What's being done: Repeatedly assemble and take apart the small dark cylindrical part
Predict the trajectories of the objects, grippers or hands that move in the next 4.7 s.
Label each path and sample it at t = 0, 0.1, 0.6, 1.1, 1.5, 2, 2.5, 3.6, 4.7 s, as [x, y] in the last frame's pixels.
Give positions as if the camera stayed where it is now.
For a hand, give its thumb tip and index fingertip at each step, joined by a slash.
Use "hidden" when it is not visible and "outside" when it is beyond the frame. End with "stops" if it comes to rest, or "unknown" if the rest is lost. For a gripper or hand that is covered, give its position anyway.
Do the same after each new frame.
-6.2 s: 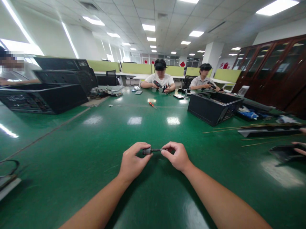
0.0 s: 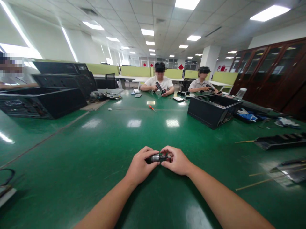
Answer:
left hand: [157, 160]/[160, 153] [157, 160]/[160, 153] [158, 161]/[158, 155] [158, 161]/[158, 155] [157, 161]/[158, 154] [157, 160]/[157, 152] [156, 158]/[156, 151] stops
right hand: [163, 165]/[160, 154] [162, 164]/[160, 155] [162, 161]/[161, 158] [162, 160]/[162, 159] [163, 160]/[162, 158] [163, 158]/[163, 158] [164, 156]/[164, 156] [166, 155]/[166, 154] [168, 154]/[168, 153]

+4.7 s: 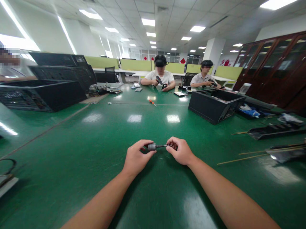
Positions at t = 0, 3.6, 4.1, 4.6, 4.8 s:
small dark cylindrical part with silver collar: [153, 147] hidden [100, 150] [155, 151] [154, 150]
right hand: [167, 148]/[167, 147] [146, 181]/[151, 175] [149, 170]/[152, 161] [158, 157]/[158, 150] [160, 154]/[158, 152]

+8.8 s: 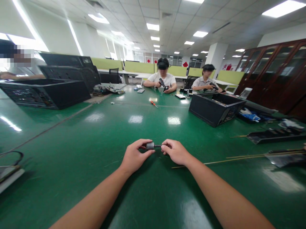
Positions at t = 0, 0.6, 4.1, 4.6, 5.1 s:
small dark cylindrical part with silver collar: [151, 146] [151, 146] hidden hidden [96, 142]

